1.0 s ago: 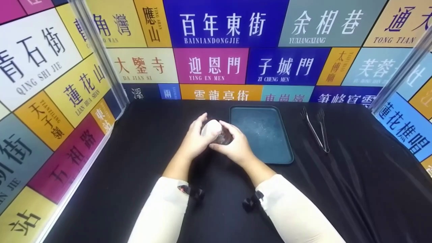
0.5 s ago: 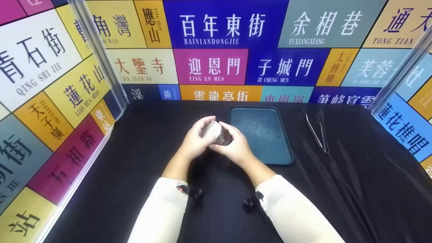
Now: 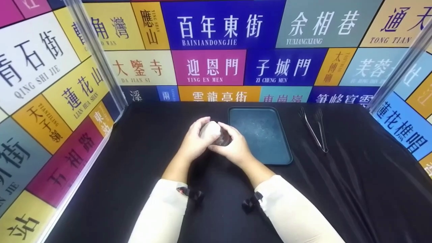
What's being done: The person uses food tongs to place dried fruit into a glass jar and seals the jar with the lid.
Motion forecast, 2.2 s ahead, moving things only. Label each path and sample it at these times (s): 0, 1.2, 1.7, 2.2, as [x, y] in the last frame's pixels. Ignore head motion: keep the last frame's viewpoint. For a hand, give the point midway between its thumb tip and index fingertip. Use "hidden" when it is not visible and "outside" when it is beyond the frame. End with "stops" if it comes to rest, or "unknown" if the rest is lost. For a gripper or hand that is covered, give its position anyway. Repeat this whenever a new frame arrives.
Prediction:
glass jar of dried fruit: [222, 137] [213, 139] [215, 143] [215, 143]
left hand: [218, 123] [213, 127] [215, 131] [215, 132]

